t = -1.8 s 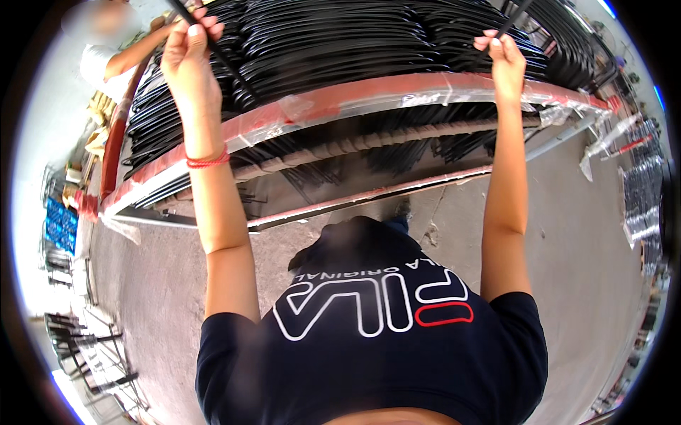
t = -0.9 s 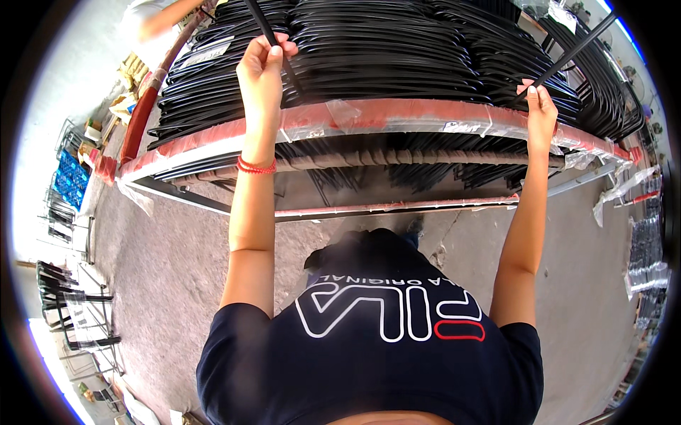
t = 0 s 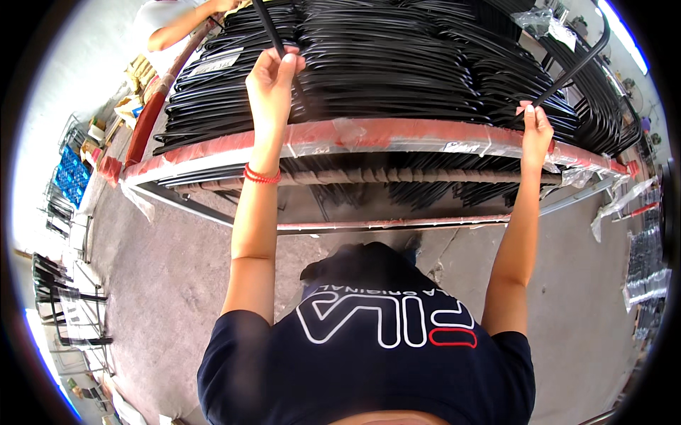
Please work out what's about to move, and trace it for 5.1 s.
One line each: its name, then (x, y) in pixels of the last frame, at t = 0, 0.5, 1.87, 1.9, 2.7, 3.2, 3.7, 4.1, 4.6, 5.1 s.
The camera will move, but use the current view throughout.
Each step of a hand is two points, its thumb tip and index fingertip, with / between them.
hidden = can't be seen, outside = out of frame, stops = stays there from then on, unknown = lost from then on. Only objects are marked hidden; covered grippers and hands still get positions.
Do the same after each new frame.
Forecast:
black U-shaped metal tube: hidden hidden hidden hidden hidden hidden (375, 43) (377, 40) (376, 20) (367, 12)
left hand: (291, 55)/(296, 53) (294, 62)/(290, 50) (311, 101)/(313, 91) (312, 100)/(313, 93) (358, 92)/(361, 86) (338, 49)/(338, 40) (332, 52)/(327, 44) (331, 51)/(319, 41) (327, 19)/(322, 23) (300, 10)/(310, 15)
right hand: (528, 106)/(522, 103) (531, 105)/(529, 97) (491, 111)/(490, 100) (486, 112)/(486, 103) (498, 106)/(490, 99) (437, 64)/(431, 56) (430, 60)/(429, 54) (437, 57)/(430, 51) (444, 35)/(442, 30) (446, 27)/(445, 24)

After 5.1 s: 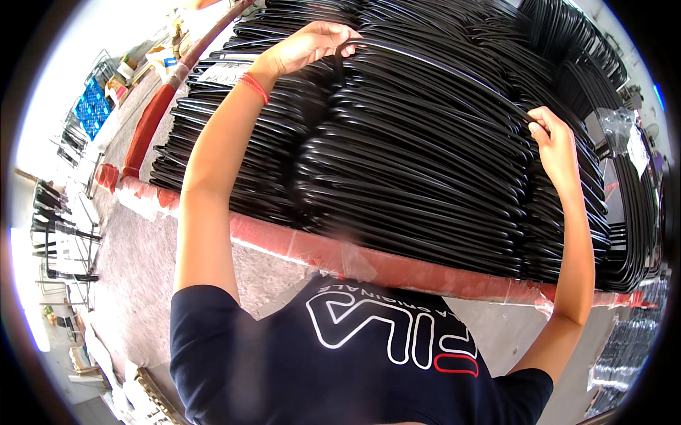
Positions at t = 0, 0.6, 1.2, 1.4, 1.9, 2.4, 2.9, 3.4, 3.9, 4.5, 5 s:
black U-shaped metal tube: (442, 66) (463, 35) (467, 38) (463, 37) (490, 49) (509, 13) outside outside outside outside outside
left hand: (349, 33)/(363, 42) (342, 5)/(355, 4) (341, 5)/(354, 2) (330, 6)/(349, 5) (331, 30)/(339, 37) outside outside outside outside outside outside
right hand: (532, 125)/(532, 119) (558, 103)/(557, 99) (556, 103)/(559, 106) (555, 103)/(560, 107) (580, 125)/(571, 129) (592, 145)/(586, 144) (629, 134)/(623, 132) (624, 139)/(613, 129) (581, 150)/(573, 151) (578, 143)/(568, 148) (587, 149)/(575, 153)

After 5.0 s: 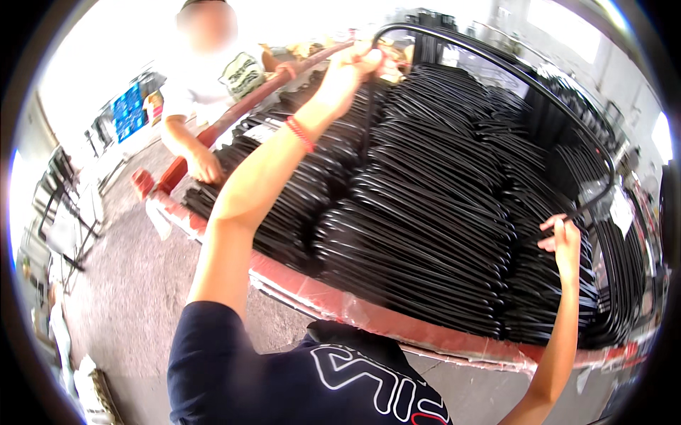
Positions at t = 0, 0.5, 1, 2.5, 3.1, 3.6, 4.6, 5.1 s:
black U-shaped metal tube: (521, 75) (519, 72) (512, 71) (506, 72) (507, 74) (500, 73) (583, 199) (629, 153)
left hand: (380, 54)/(390, 55) (377, 52)/(388, 55) (375, 52)/(388, 54) (367, 105)/(376, 114) (367, 105)/(374, 116) (361, 102)/(368, 113) (367, 89)/(374, 98) (353, 13)/(369, 17)
right hand: (560, 218)/(550, 225) (559, 216)/(550, 224) (559, 216)/(550, 222) (556, 216)/(547, 224) (525, 220)/(523, 238) (520, 225)/(519, 237) (533, 207)/(533, 232) (590, 162)/(588, 195)

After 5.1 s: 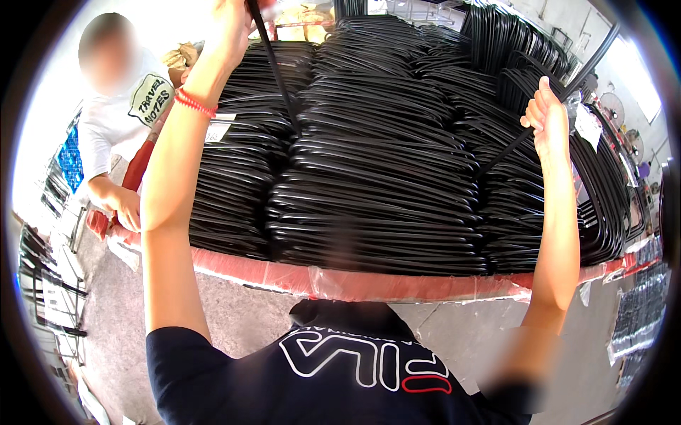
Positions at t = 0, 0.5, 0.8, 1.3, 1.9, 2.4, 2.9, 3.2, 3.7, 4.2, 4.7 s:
black U-shaped metal tube: (591, 62) hidden hidden hidden hidden hidden (592, 20) (586, 48) (567, 80) (554, 90) (541, 50)
left hand: outside (260, 5)/(272, 11) outside outside/(268, 2) (249, 13)/(262, 14) (263, 32)/(278, 32) (268, 59)/(280, 55) (281, 74)/(290, 70) (289, 103)/(295, 102) (274, 78)/(281, 70) (279, 84)/(284, 81)
right hand: (545, 77)/(550, 111) (565, 53)/(567, 92) (569, 86)/(544, 82) (565, 98)/(544, 90) (561, 86)/(551, 73) (543, 102)/(534, 97) (524, 121)/(517, 116) (511, 138)/(506, 135) (495, 159)/(488, 156) (508, 131)/(510, 125) (524, 130)/(518, 129)

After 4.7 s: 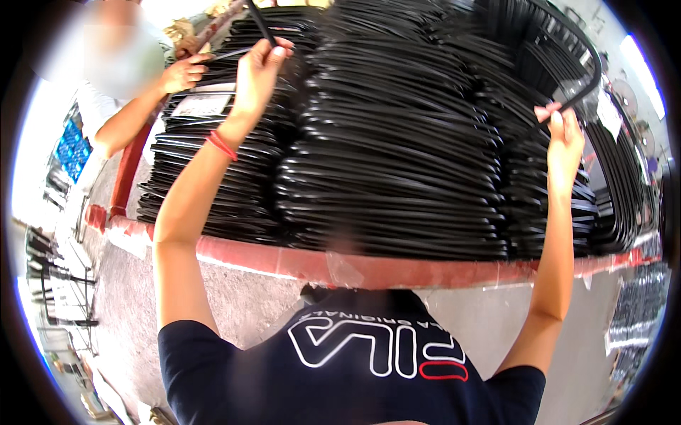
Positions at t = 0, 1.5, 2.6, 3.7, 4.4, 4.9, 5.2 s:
black U-shaped metal tube: (580, 37) outside (564, 102) (547, 30) (547, 30) outside outside
left hand: (284, 49)/(290, 45) outside (263, 47)/(261, 48) (162, 263)/(103, 248) outside (248, 2)/outside (267, 26)/(270, 15)
right hand: (555, 115)/(548, 112) (584, 68)/(598, 44) (598, 64)/(595, 47) unknown

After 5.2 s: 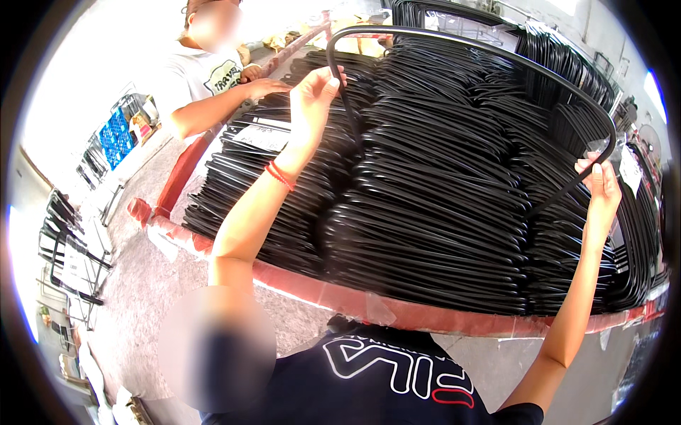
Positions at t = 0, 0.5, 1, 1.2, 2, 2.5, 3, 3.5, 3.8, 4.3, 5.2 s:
black U-shaped metal tube: (498, 51) (501, 51) (496, 50) (497, 50) (496, 50) (503, 54) (546, 74) (501, 60) (585, 197) (496, 130) (467, 172)
left hand: (339, 80)/(342, 69) (340, 83)/(343, 74) (339, 83)/(339, 72) (337, 75)/(335, 64) (336, 70)/(328, 58) (332, 67)/(325, 53) (377, 32)/(378, 18) (376, 33)/(374, 21) (380, 37)/(379, 25) (391, 98)/(393, 86) (390, 152)/(399, 146)
right hand: (598, 162)/(590, 153) (595, 162)/(587, 153) (592, 164)/(586, 155) (591, 165)/(586, 154) (589, 166)/(585, 156) (587, 166)/(582, 159) (593, 164)/(590, 149) (604, 144)/(597, 136) (605, 148)/(599, 145) (568, 181)/(563, 179) (527, 208)/(532, 190)

